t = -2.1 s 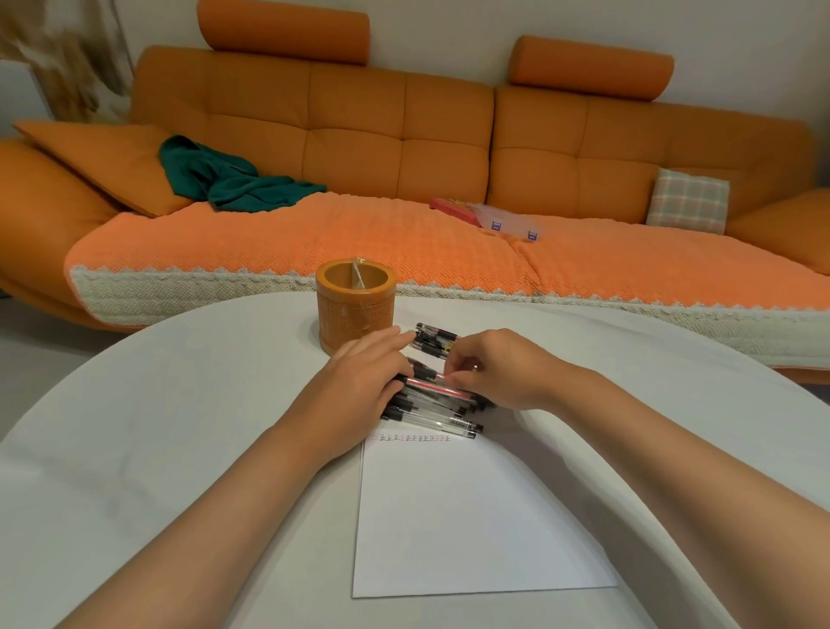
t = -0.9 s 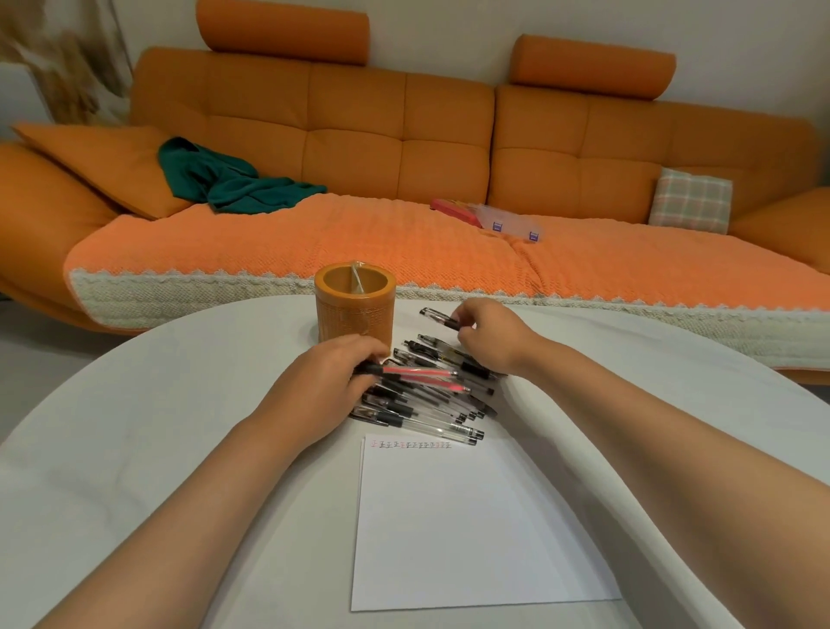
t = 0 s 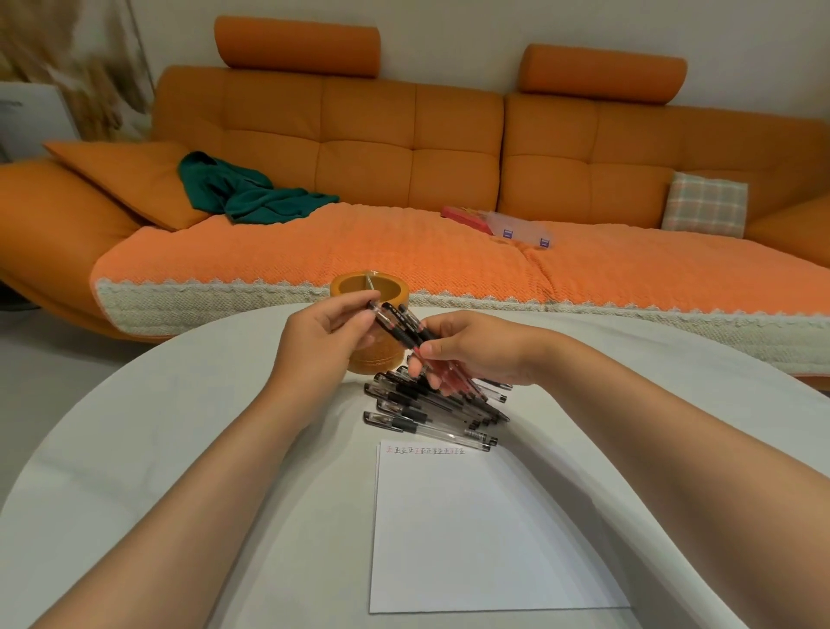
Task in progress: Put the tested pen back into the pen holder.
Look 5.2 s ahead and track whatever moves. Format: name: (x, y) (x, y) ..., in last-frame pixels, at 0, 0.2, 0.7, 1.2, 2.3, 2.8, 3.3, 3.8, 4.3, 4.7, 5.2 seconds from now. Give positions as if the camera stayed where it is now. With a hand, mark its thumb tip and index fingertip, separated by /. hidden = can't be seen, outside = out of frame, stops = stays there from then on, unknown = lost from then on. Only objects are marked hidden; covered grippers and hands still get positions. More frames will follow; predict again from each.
bunch of red-ink pens: (424, 348) (409, 354) (412, 233) (401, 248) (388, 274) stops
bunch of black gel pens: (431, 418) (431, 418) (431, 418) (431, 418) (431, 418) (410, 414) (414, 415) (414, 415) (411, 407) (418, 347) (392, 362)
left hand: (369, 317)/(375, 291) (366, 311)/(373, 285) (335, 258)/(341, 232) (354, 287)/(356, 262) (375, 295)/(370, 276) (395, 426)/(400, 384) (397, 419)/(404, 395) (413, 409)/(410, 362) (396, 416)/(398, 393) (386, 335)/(391, 303) (397, 312)/(408, 297)
right hand: (420, 349)/(410, 358) (402, 352)/(381, 357) (409, 222)/(399, 213) (396, 247)/(395, 245) (424, 291)/(424, 292) (426, 435)/(420, 411) (432, 429)/(427, 405) (420, 416)/(425, 397) (445, 404)/(432, 396) (423, 363)/(426, 374) (390, 373)/(363, 364)

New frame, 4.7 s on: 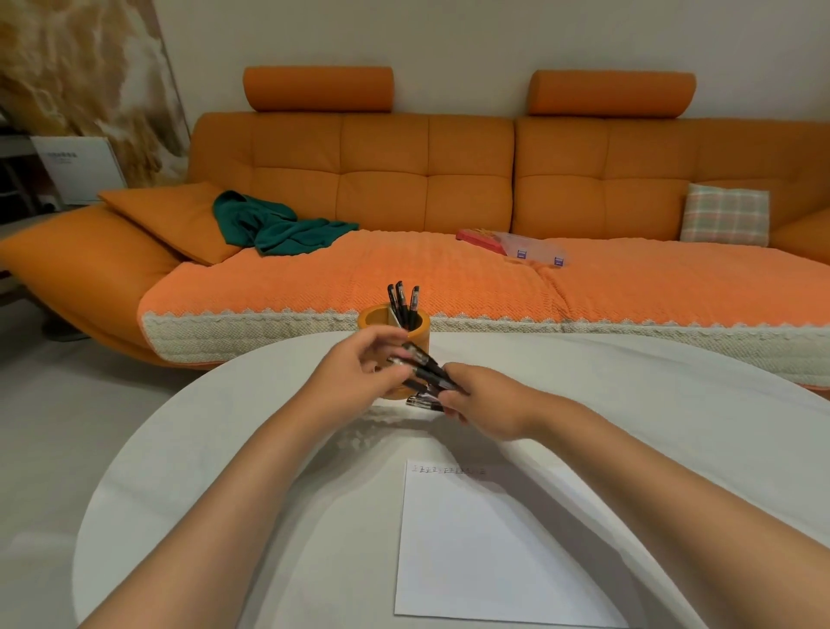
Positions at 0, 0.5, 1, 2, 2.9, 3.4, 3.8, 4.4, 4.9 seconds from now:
bunch of black gel pens: (434, 375) (410, 391) (404, 261) (374, 310) (378, 309) (380, 310) (378, 313) (384, 310) (384, 310)
bunch of black gel pens: (431, 402) (431, 402) (431, 402) (431, 402) (431, 402) (431, 402) (431, 402) (431, 402) (459, 395)
left hand: (405, 366)/(409, 337) (414, 346)/(423, 332) (345, 299)/(338, 269) (362, 310)/(349, 269) (366, 308)/(354, 266) (356, 307)/(357, 262) (383, 323)/(361, 283) (371, 305)/(364, 278) (432, 410)/(453, 402)
right hand: (440, 390)/(442, 400) (409, 401)/(385, 393) (397, 261)/(383, 248) (364, 300)/(366, 270) (377, 294)/(376, 263) (375, 291)/(367, 273) (363, 289)/(366, 295) (417, 289)/(405, 274) (460, 410)/(453, 390)

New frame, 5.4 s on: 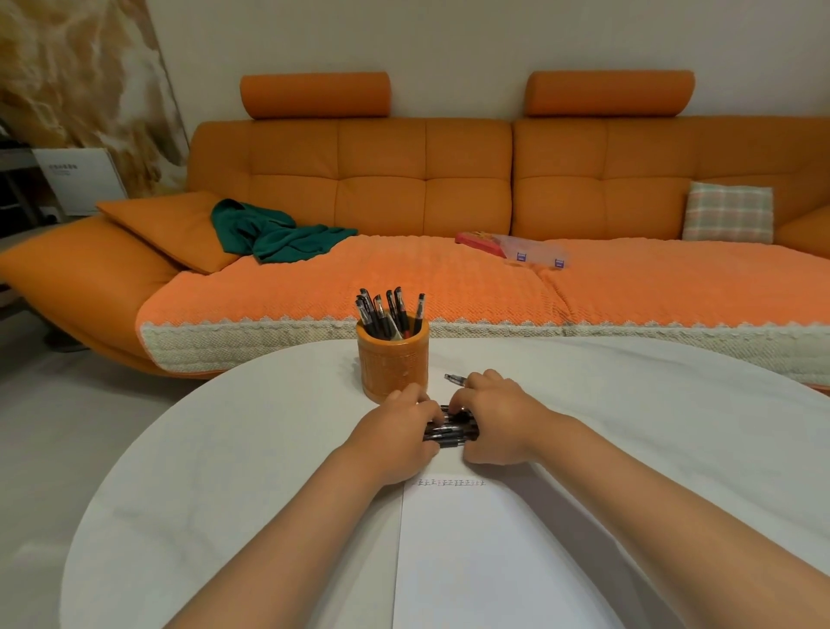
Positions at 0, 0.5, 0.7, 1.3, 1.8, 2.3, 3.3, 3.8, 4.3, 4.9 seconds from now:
bunch of black gel pens: (453, 427) (442, 430) (434, 415) (405, 253) (385, 281) (395, 282) (396, 291) (380, 316) stops
pair of black and silver pens: hidden hidden hidden (471, 401) (471, 401) (471, 401) (471, 401) (471, 401) (471, 401) (456, 422)
left hand: (440, 436)/(445, 413) (436, 443)/(438, 428) (427, 421)/(435, 406) (344, 295)/(335, 268) (364, 331)/(360, 281) (372, 318)/(373, 279) (365, 301)/(363, 272) (367, 289)/(359, 263) (418, 312)/(426, 305) (434, 422)/(441, 399)
right hand: (464, 443)/(451, 414) (458, 429)/(449, 418) (453, 419)/(445, 418) (393, 252)/(389, 237) (370, 295)/(369, 273) (371, 284)/(374, 262) (384, 274)/(384, 270) (367, 314)/(368, 290) (460, 394)/(459, 367) (471, 422)/(466, 430)

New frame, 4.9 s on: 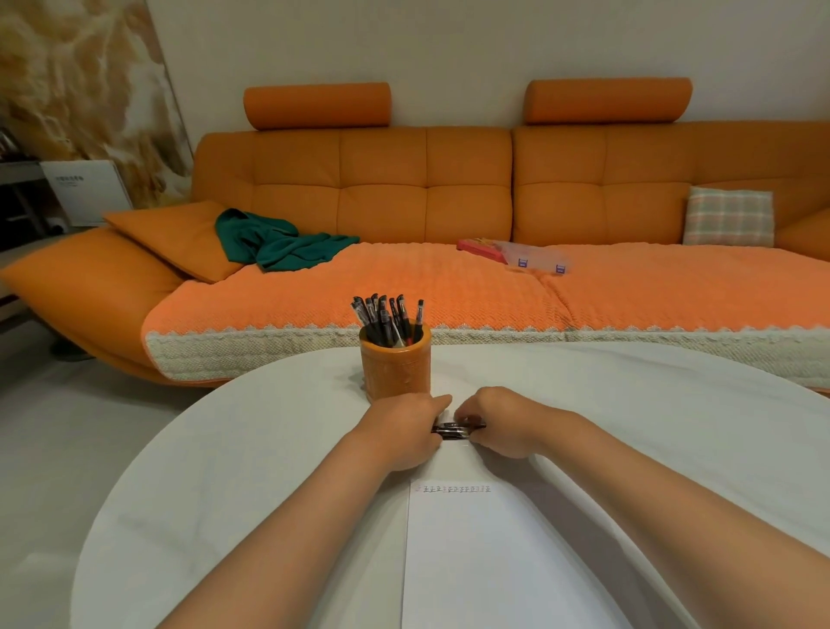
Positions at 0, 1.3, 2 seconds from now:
pair of black and silver pens: (460, 428) (392, 303) (391, 317)
left hand: (438, 429)/(445, 405) (358, 286)/(369, 282) (365, 287)/(380, 271)
right hand: (475, 428)/(470, 436) (381, 316)/(385, 271) (379, 329)/(384, 315)

